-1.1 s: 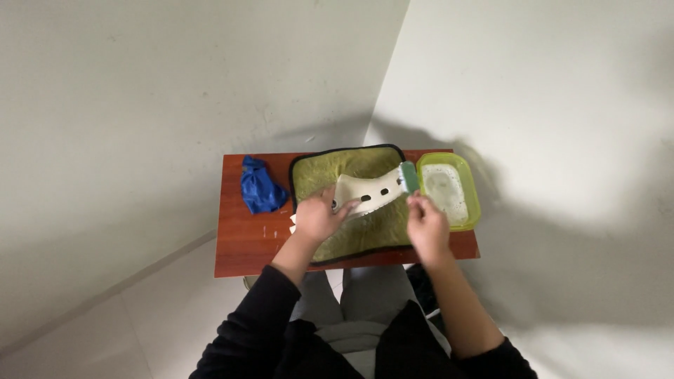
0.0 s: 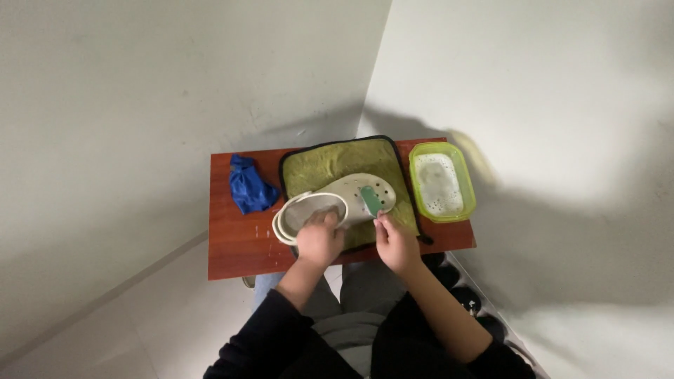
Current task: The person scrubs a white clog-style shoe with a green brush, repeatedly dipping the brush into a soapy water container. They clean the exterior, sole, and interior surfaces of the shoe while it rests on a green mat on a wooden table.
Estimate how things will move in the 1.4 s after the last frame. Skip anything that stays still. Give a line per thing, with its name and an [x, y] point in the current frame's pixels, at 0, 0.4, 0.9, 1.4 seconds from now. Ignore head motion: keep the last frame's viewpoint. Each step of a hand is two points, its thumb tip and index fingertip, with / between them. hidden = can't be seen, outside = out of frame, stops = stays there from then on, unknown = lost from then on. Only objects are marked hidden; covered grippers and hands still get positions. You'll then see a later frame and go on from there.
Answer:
green scrub brush: [371, 200] [384, 196] [373, 204] [394, 192]
left hand: [344, 227]/[335, 221] [347, 224]/[333, 227] [355, 219]/[336, 224] [353, 209]/[347, 215]
right hand: [375, 218]/[376, 219] [389, 223]/[388, 218] [378, 232]/[376, 229] [396, 216]/[395, 216]

